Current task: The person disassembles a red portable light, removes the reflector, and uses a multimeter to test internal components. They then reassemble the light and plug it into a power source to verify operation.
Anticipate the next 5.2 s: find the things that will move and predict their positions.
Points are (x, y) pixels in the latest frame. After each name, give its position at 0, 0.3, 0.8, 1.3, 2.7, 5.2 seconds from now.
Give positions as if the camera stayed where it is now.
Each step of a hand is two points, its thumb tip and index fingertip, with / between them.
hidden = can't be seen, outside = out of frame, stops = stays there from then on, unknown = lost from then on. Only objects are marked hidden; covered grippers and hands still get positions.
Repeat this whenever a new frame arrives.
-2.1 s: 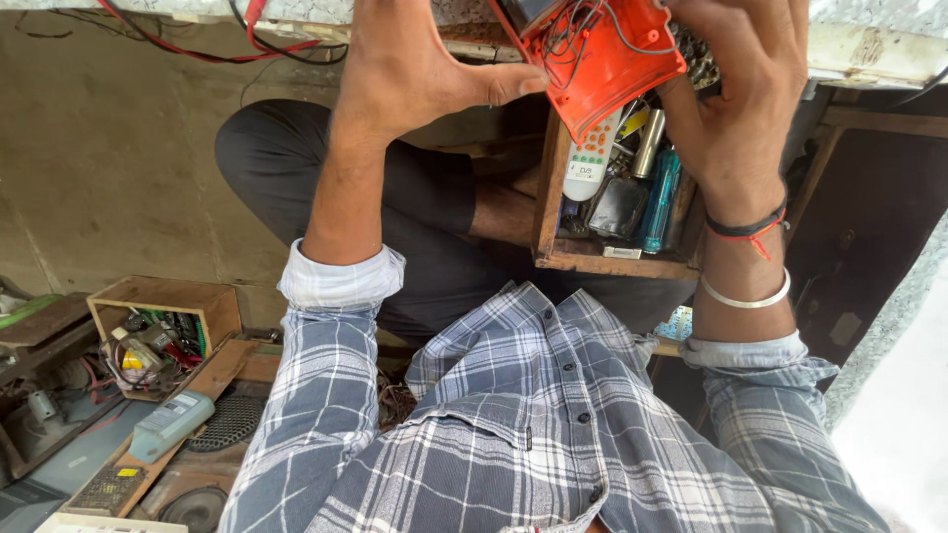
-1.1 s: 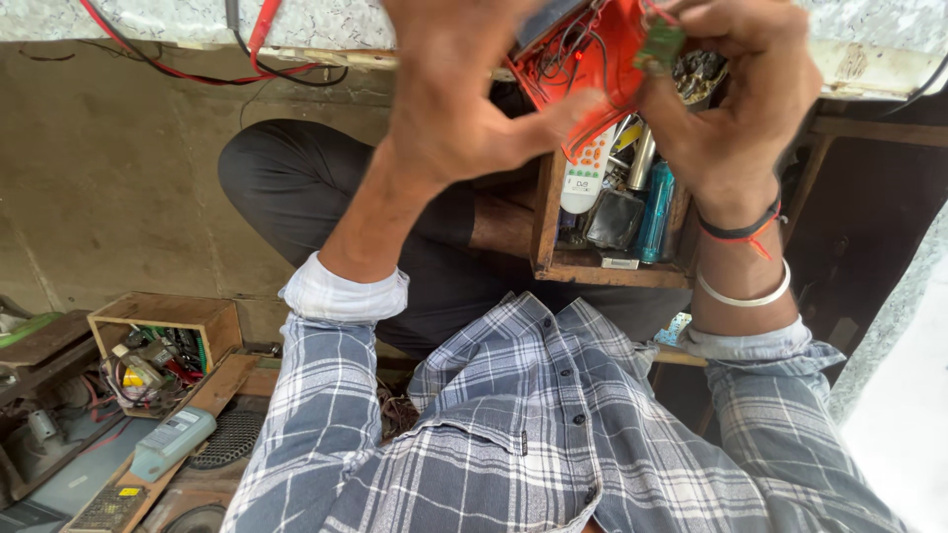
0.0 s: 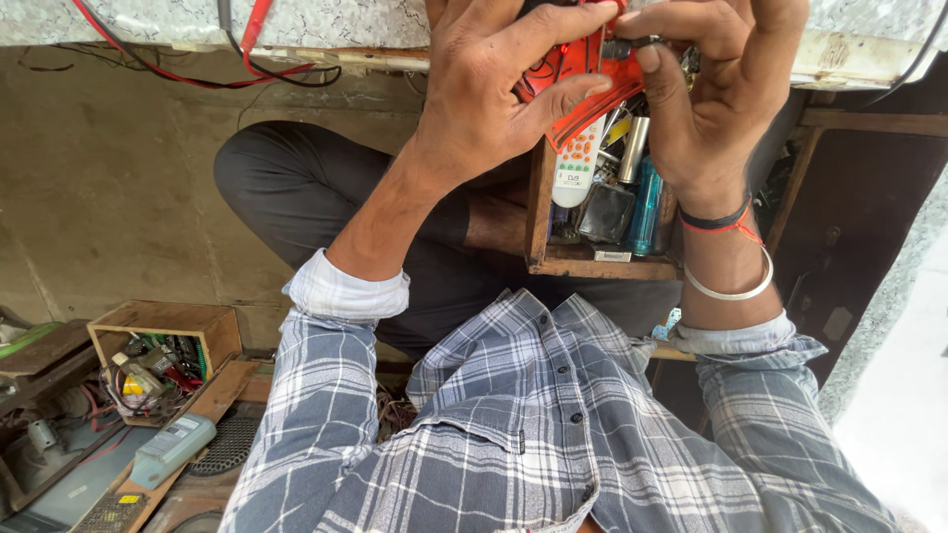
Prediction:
red portable light housing with blue battery: (570, 44) (569, 35) outside stops
small green circuit board: (618, 49) (603, 66) stops
red multimeter probe: (256, 21) (256, 21) (256, 21) (256, 21) (256, 21) (791, 112)
black multimeter probe: (224, 12) (224, 12) (224, 12) (224, 12) outside (283, 25)
right hand: (643, 47)/outside (658, 40)/outside (707, 14)/outside (709, 21)/outside outside (747, 39)/outside

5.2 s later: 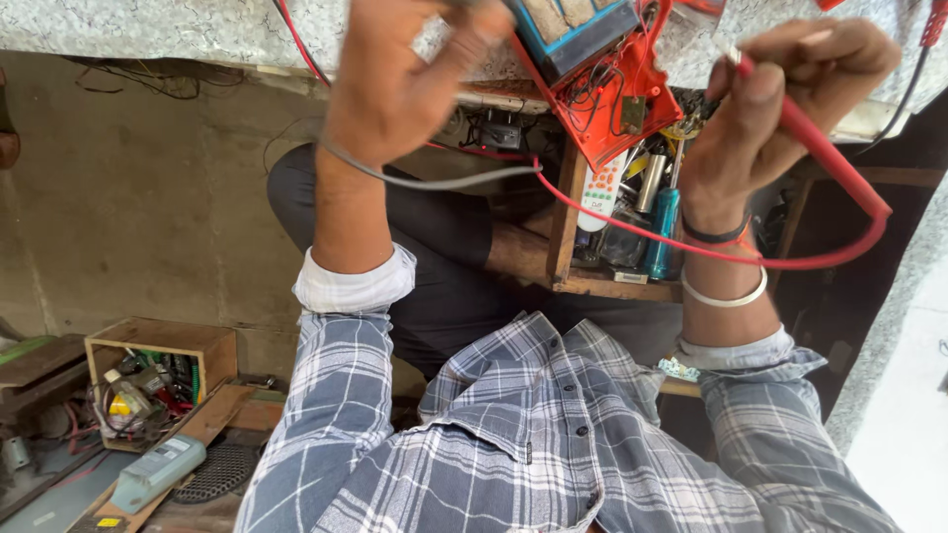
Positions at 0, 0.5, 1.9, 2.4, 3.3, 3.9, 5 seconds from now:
red multimeter probe: (807, 133) (727, 97) (727, 86) (727, 71) (727, 70) (661, 142) (639, 146)
black multimeter probe: (430, 37) (567, 63) (579, 95) (588, 88) (587, 88) (558, 22) (584, 34)
left hand: (519, 40)/(514, 28) (582, 86)/(576, 65) (581, 111)/(585, 80) (584, 89)/(583, 73) (587, 91)/(588, 73) (604, 39)/outside (606, 45)/(626, 1)
right hand: (763, 83)/(790, 43) (677, 70)/(720, 39) (687, 56)/(686, 46) (703, 41)/(699, 42) (701, 34)/(697, 35) (611, 105)/(621, 107) (586, 101)/(598, 103)

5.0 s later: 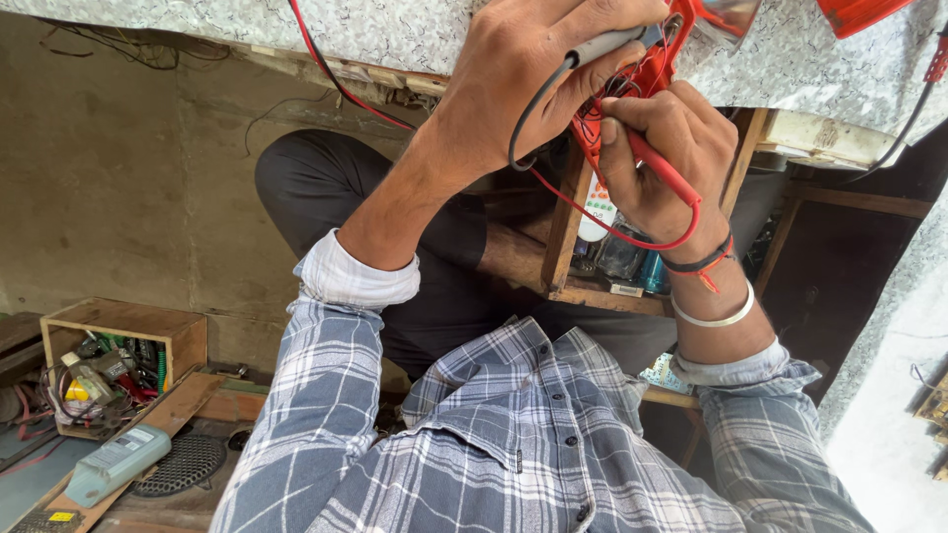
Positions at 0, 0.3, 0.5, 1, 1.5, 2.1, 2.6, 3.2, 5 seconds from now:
red multimeter probe: (656, 161) (654, 162) (653, 163) (660, 161) (669, 158) (679, 156) (678, 154) (750, 170) (737, 142)
black multimeter probe: (612, 41) (613, 42) (605, 38) (626, 58) (651, 68) (664, 67) (660, 69) (406, 216) (244, 48)
left hand: (630, 55)/(656, 12) (636, 59)/(652, 26) (629, 59)/(635, 40) (633, 70)/(644, 44) (651, 83)/(665, 49) (660, 85)/(676, 47) (655, 87)/(670, 48) (439, 181)/(440, 171) (347, 16)/(374, 40)
right hand: (601, 110)/(614, 113) (601, 113)/(610, 113) (602, 112)/(611, 114) (606, 113)/(623, 118) (602, 104)/(632, 117) (619, 108)/(634, 114) (609, 100)/(633, 103) (747, 175)/(783, 136) (680, 127)/(688, 87)

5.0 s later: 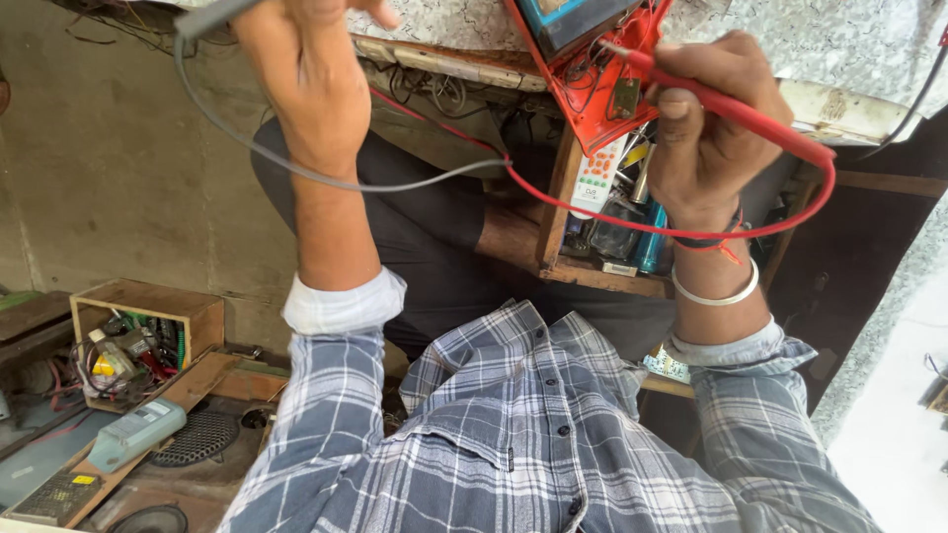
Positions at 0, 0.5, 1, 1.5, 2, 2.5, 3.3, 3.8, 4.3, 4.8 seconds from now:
red multimeter probe: (723, 105) (668, 102) (621, 133) (632, 132) (649, 132) (673, 124) stops
black multimeter probe: (222, 12) (396, 3) outside (609, 1) (672, 21) (666, 8) (670, 7) stops
right hand: (662, 90)/(674, 50) (606, 74)/(614, 63) (581, 95)/(582, 80) (584, 91)/(594, 80) (589, 79)/(612, 93) (604, 81)/(615, 72) stops

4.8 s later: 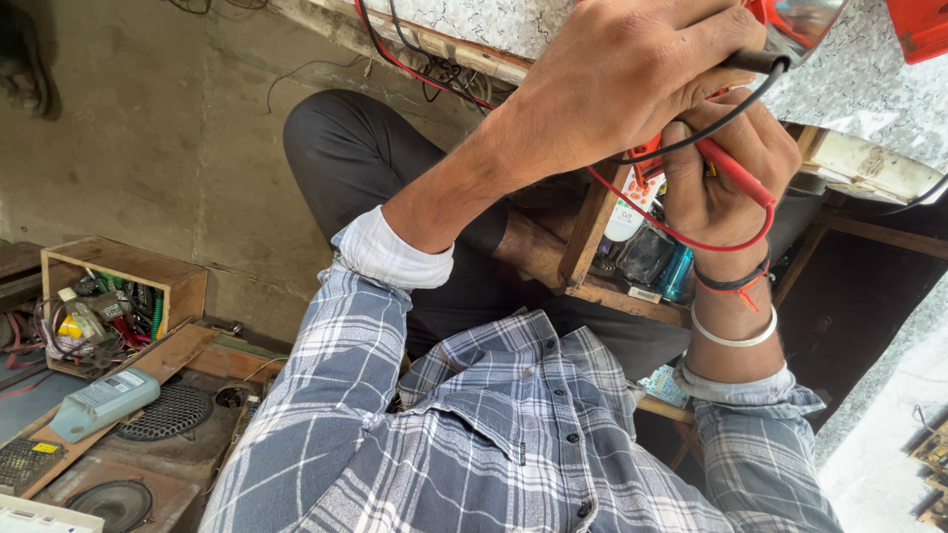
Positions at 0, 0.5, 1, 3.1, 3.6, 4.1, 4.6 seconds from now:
red multimeter probe: (732, 169) (744, 146) (745, 147) (711, 156) stops
black multimeter probe: (754, 59) (763, 57) (779, 41) (750, 50) stops
black plug-in power adapter: hidden hidden hidden hidden (537, 136) (542, 116) (542, 120)
left hand: (739, 86)/(746, 48) (687, 101)/outside (676, 96)/outside unknown
right hand: (671, 120)/(679, 119) (677, 98)/(751, 80) (669, 117)/outside (702, 100)/(792, 73) (706, 105)/(793, 81) (711, 107)/(789, 80) (714, 106)/(791, 74)

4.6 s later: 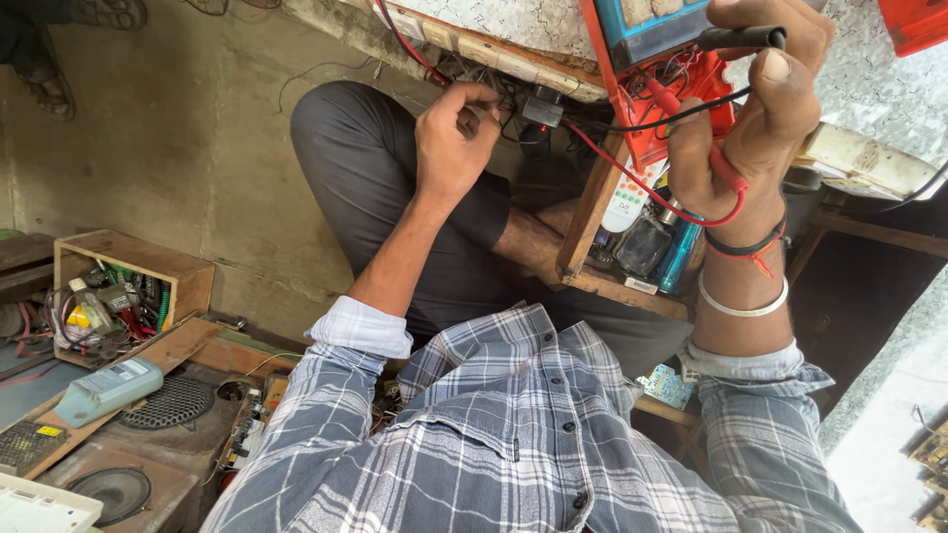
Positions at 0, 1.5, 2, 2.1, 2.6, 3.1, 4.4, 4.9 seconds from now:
black plug-in power adapter: (542, 111) (542, 111) (542, 111) (542, 111) (542, 111) (541, 111) (517, 110) (517, 85)
left hand: (496, 111)/(492, 94) outside unknown
right hand: (708, 96)/(775, 55) (707, 100)/(792, 65) (711, 101)/(798, 61) (711, 101)/(798, 61) (712, 105)/(794, 59) (704, 97)/(792, 57) (707, 99)/(785, 54) (697, 96)/(784, 65)

